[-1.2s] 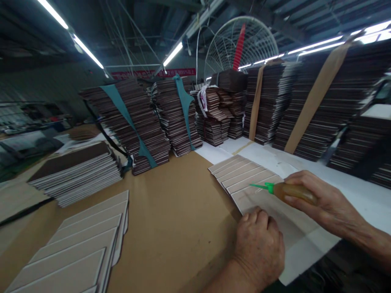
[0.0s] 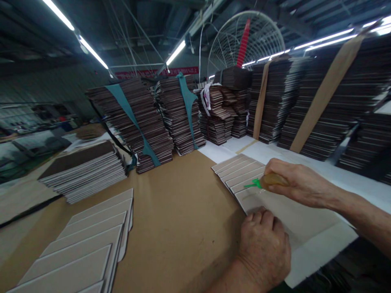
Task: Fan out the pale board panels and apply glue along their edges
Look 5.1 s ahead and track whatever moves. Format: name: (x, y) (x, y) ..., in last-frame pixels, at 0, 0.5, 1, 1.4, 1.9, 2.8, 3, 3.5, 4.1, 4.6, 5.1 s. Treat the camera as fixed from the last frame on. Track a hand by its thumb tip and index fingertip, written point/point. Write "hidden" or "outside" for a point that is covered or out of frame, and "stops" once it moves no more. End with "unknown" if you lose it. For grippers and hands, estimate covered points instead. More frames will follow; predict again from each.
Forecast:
amber glue bottle with green nozzle: (271, 181) (280, 177) (277, 179) (299, 172) (296, 172) (302, 170) (296, 172) (258, 176) (259, 175) (273, 166) (273, 167)
right hand: (267, 185)/(270, 181) (276, 181)/(280, 177) (274, 182)/(275, 178) (292, 175)/(295, 172) (288, 176)/(291, 174) (295, 173)/(298, 170) (291, 176)/(293, 171) (254, 181)/(256, 177) (257, 179)/(258, 174) (268, 171)/(272, 167) (268, 171)/(271, 166)

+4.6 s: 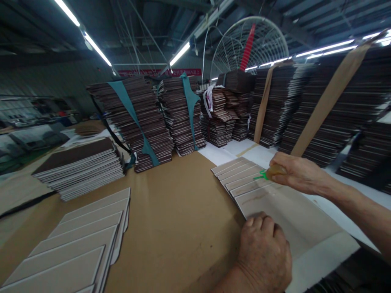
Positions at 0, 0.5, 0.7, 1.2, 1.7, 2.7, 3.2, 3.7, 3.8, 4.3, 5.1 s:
amber glue bottle with green nozzle: (274, 171) (274, 171) (276, 167) (282, 168) (278, 169) (290, 165) (290, 164) (277, 166) (269, 167) (248, 173) (255, 170)
right hand: (269, 175)/(273, 171) (269, 175)/(272, 171) (271, 171)/(274, 168) (275, 171)/(279, 167) (272, 172)/(276, 168) (284, 167)/(287, 163) (284, 166)/(288, 163) (272, 171)/(274, 166) (266, 172)/(267, 167) (245, 178)/(247, 173) (252, 174)/(255, 170)

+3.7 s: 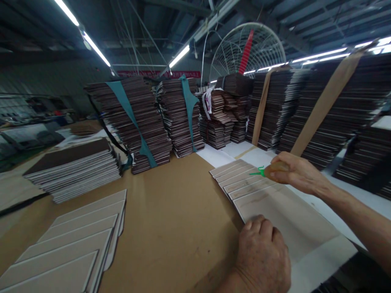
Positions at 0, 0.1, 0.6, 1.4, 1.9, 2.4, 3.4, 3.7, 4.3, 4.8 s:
amber glue bottle with green nozzle: (275, 168) (268, 170) (246, 176) (254, 173) (263, 170) (271, 167) (278, 166) (263, 164) (242, 170) (247, 168)
right hand: (270, 174)/(272, 169) (264, 175)/(265, 170) (243, 181)/(245, 176) (250, 176)/(253, 172) (258, 174)/(262, 170) (265, 171)/(269, 167) (272, 168)/(275, 166) (259, 170)/(260, 164) (238, 174)/(241, 170) (243, 171)/(246, 167)

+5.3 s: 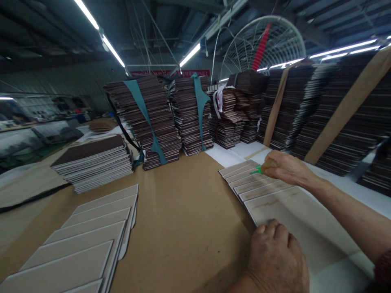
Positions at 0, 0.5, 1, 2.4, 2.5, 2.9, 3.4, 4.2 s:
amber glue bottle with green nozzle: (268, 167) (271, 165) (278, 163) (272, 159) (271, 160) (264, 162) (252, 165) (251, 163)
right hand: (262, 168)/(266, 165) (266, 167)/(269, 164) (273, 164)/(277, 161) (265, 160)/(270, 158) (264, 161)/(269, 160) (256, 164)/(261, 163) (246, 168)/(251, 165) (244, 166)/(248, 163)

